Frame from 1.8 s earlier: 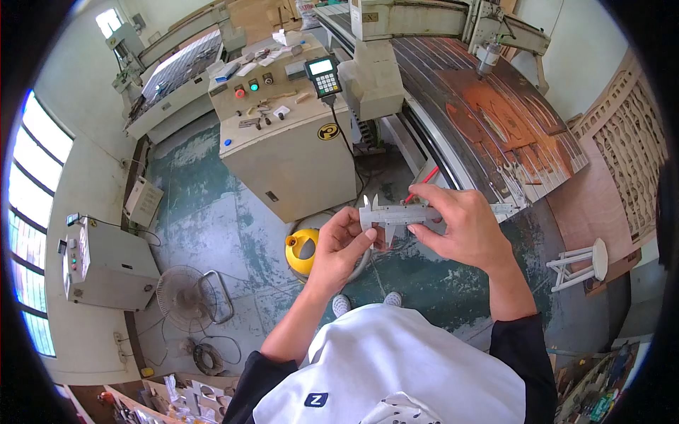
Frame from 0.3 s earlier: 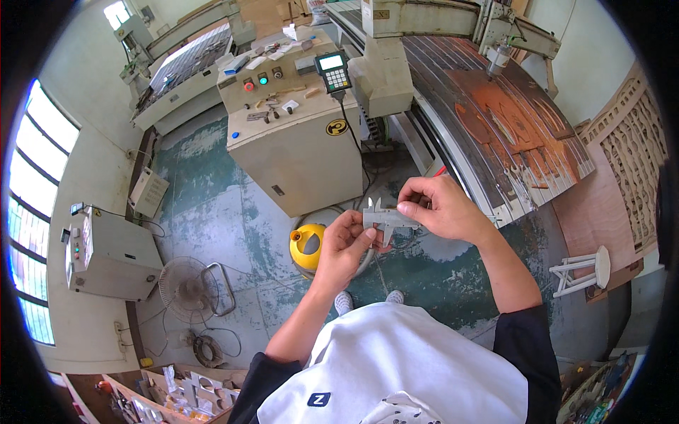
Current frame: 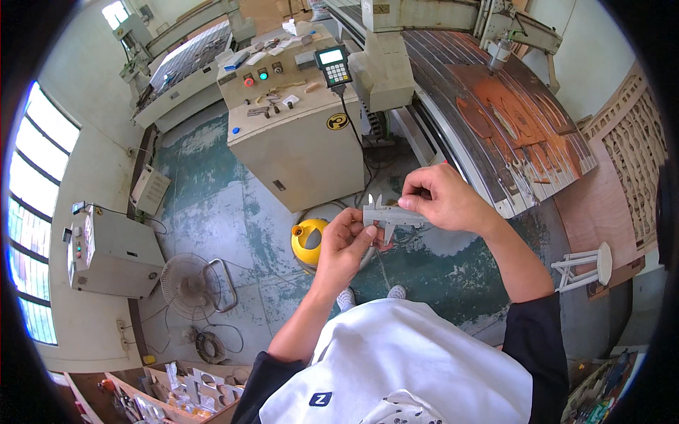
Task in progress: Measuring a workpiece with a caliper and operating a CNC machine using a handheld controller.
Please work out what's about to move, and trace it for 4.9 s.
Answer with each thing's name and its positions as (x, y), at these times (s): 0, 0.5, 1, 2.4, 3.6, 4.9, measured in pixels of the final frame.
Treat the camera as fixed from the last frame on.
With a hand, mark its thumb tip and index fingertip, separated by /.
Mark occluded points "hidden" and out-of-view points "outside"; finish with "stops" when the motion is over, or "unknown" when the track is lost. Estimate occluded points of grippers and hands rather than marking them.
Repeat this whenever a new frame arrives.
steel vernier caliper: (411, 217) (410, 223) (407, 217) (418, 224) (421, 233) (419, 221)
left hand: (375, 228)/(376, 221) (372, 231)/(372, 226) (371, 228)/(373, 224) (377, 244)/(382, 239) (380, 251)/(385, 246) (376, 238)/(379, 234)
right hand: (403, 201)/(412, 200) (404, 211)/(407, 208) (411, 220)/(406, 205) (427, 246)/(424, 202) (429, 252)/(430, 210) (421, 235)/(418, 199)

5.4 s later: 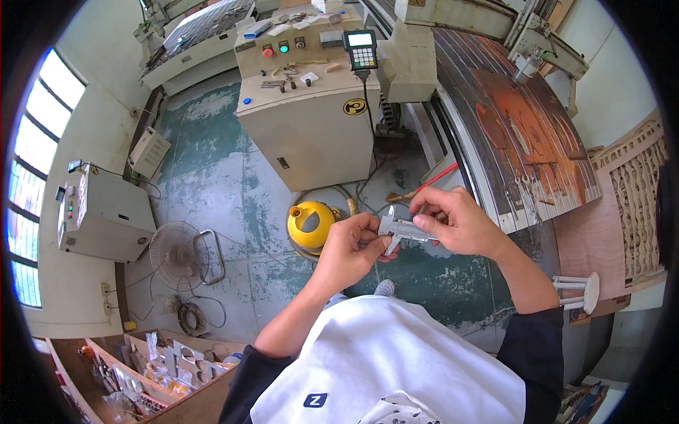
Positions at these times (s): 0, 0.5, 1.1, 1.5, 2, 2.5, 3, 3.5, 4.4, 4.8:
steel vernier caliper: (421, 232) (419, 225) (417, 226) (402, 220) (401, 220) (400, 219) (402, 220) (395, 213) (331, 224) (215, 221)
left hand: (388, 240)/(385, 237) (386, 232)/(385, 231) (388, 234)/(385, 232) (372, 229)/(372, 228) (363, 231)/(365, 230) (364, 230)/(366, 229) (371, 230)/(369, 228) (367, 225)/(359, 229) (309, 239)/(301, 241) (207, 235)/(207, 236)
right hand: (418, 220)/(421, 219) (411, 212)/(415, 211) (413, 213)/(416, 209) (399, 205)/(402, 201) (388, 202)/(396, 201) (394, 205)/(397, 202) (395, 205)/(402, 203) (392, 198)/(400, 199) (325, 212)/(334, 209) (208, 212)/(215, 210)

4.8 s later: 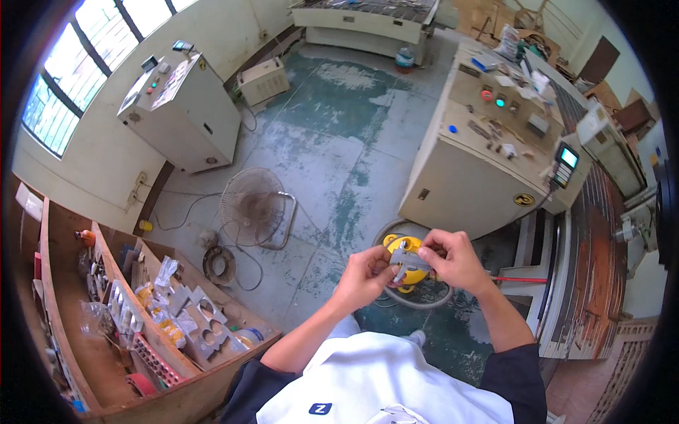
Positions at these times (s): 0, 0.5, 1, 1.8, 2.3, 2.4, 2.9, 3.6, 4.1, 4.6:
steel vernier caliper: (421, 263) (324, 167) (339, 60) (328, 5) (325, 1) outside outside stops
left hand: (398, 268)/(395, 268) (307, 173)/(308, 174) (296, 85)/(295, 84) (282, 56)/(280, 59) (275, 57)/(274, 60) (273, 55)/(272, 58) (262, 40)/(262, 43) (262, 25)/(262, 27) stops
right hand: (422, 251)/(428, 252) (322, 164)/(327, 161) (333, 61)/(339, 63) (325, 4)/(326, 6) outside outside outside stops

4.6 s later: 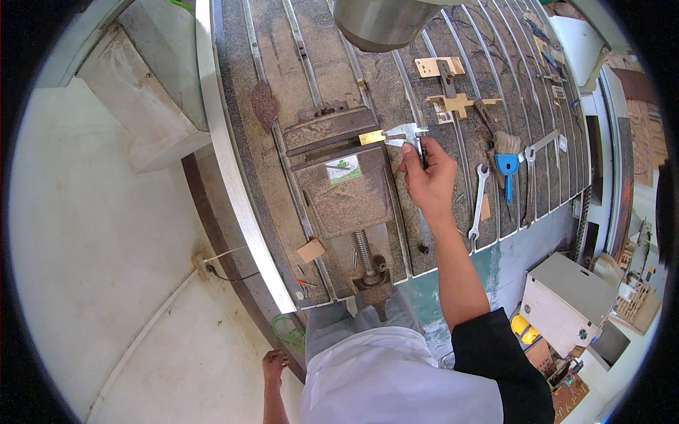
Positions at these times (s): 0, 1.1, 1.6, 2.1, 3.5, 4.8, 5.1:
steel vernier caliper: (420, 164) (420, 167) (422, 168) (470, 175) (421, 167) stops
right hand: (406, 149)/(407, 149) (405, 147)/(409, 146) (406, 146)/(405, 146) (466, 146)/(467, 151) (403, 136)/(405, 140) (402, 141)/(404, 149) (403, 142)/(403, 149)

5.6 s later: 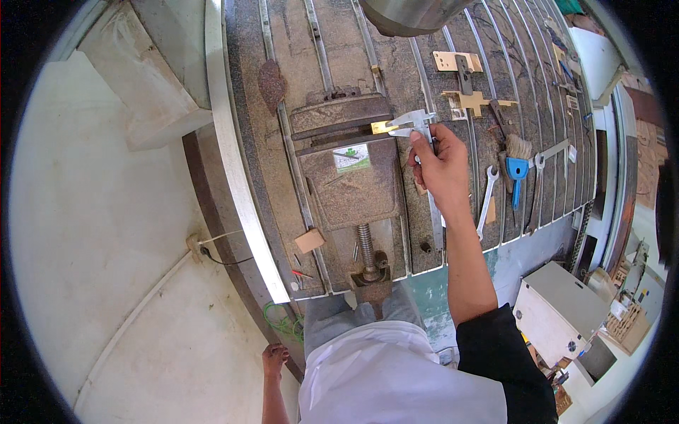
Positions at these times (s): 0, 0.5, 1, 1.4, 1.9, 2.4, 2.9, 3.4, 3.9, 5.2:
steel vernier caliper: (429, 165) (424, 167) (418, 168) (416, 169) (417, 170) (427, 171) (415, 172) (410, 172) (408, 172) (416, 171)
right hand: (413, 134)/(412, 138) (409, 135)/(408, 141) (406, 137)/(405, 144) (405, 137)/(403, 146) (405, 137)/(404, 144) (412, 137)/(411, 142) (405, 137)/(405, 144) (399, 140)/(399, 146) (396, 137)/(396, 144) (409, 138)/(407, 145)

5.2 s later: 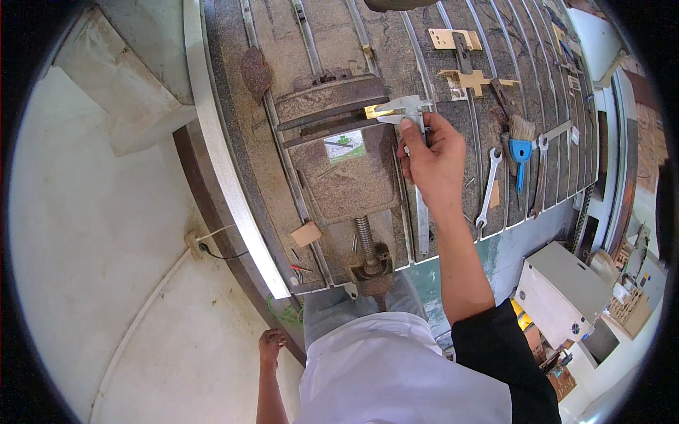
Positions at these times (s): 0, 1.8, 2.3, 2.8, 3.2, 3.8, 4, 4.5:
steel vernier caliper: (418, 157) (434, 158) (420, 159) stops
left hand: (279, 334)/(279, 331) (278, 336)/(278, 333) (292, 339)/(291, 338) (282, 336)/(282, 334) stops
right hand: (409, 121)/(407, 129) (419, 118)/(419, 129) (413, 125)/(413, 135) (418, 125)/(420, 135) (417, 125)/(422, 134) (404, 122)/(413, 127) stops

